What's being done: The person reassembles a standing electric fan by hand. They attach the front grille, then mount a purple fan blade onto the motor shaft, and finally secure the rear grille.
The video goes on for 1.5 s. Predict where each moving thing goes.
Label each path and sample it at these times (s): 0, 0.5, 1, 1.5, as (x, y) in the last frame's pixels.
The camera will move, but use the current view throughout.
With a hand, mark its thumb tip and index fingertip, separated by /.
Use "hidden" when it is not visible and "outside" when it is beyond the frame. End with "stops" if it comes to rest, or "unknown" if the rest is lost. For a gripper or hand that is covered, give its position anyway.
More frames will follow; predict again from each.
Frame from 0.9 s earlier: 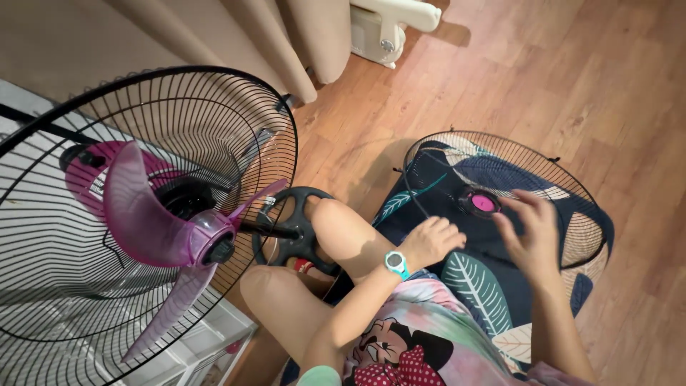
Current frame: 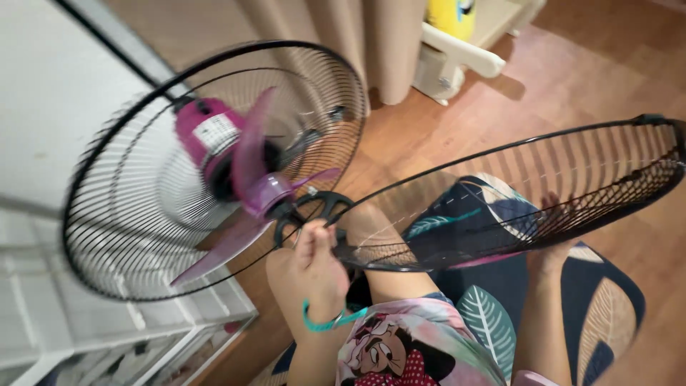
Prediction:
black wire fan grille with pink badge: (509, 209) (303, 213) (252, 199) (250, 193)
left hand: (318, 230)/(324, 223) (133, 345)/(141, 316) (110, 332)/(98, 309) (130, 329)/(122, 309)
right hand: (581, 222)/(570, 196) (428, 186)/(420, 149) (372, 166)/(369, 134) (361, 156)/(358, 127)

